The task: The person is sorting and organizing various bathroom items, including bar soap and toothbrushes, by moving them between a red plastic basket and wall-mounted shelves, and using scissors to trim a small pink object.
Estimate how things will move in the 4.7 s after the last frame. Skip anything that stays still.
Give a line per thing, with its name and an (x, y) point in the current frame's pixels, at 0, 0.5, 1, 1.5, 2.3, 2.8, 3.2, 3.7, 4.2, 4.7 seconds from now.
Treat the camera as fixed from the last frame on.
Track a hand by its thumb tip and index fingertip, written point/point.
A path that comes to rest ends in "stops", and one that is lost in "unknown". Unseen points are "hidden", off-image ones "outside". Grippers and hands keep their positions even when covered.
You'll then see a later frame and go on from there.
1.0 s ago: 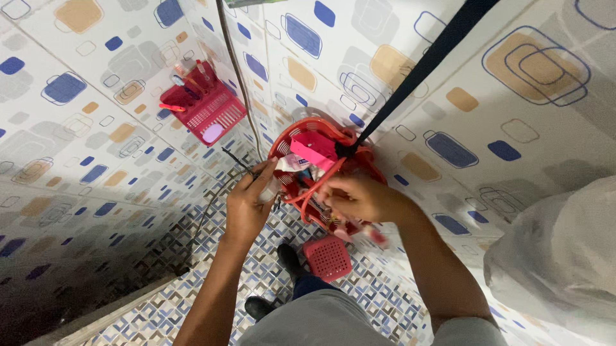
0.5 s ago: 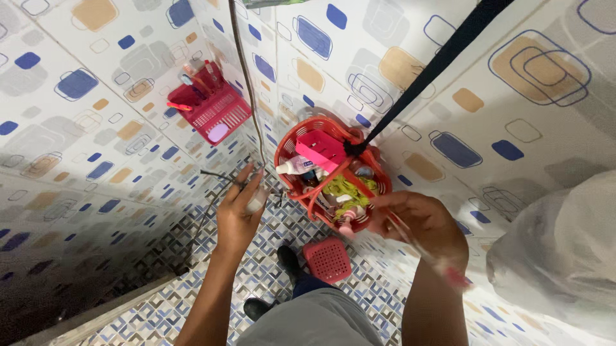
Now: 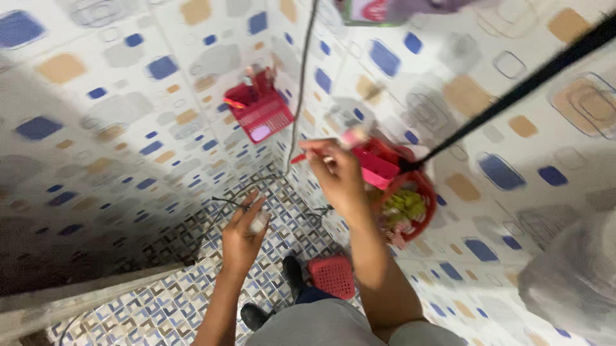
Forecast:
red toothbrush with pink head: (327, 147) (280, 97) (259, 92) (257, 95) (250, 95) (251, 91) (209, 78) (235, 150) outside outside
small white jar with thin black tool: (258, 222) (222, 253) (215, 260) (217, 261) (220, 262) (220, 250) (220, 256) (227, 242) (339, 291) outside
left hand: (268, 222)/(263, 199) (230, 249)/(220, 228) (224, 259)/(211, 239) (225, 261)/(214, 241) (229, 258)/(218, 241) (230, 249)/(218, 228) (230, 252)/(217, 234) (238, 236)/(229, 216) (348, 297)/(360, 276) outside
right hand: (309, 157)/(304, 148) (272, 99)/(271, 96) (254, 99)/(255, 93) (252, 104)/(255, 97) (267, 117)/(265, 113) (245, 91)/(249, 87) (248, 69)/(247, 52) (288, 125)/(283, 106) outside outside

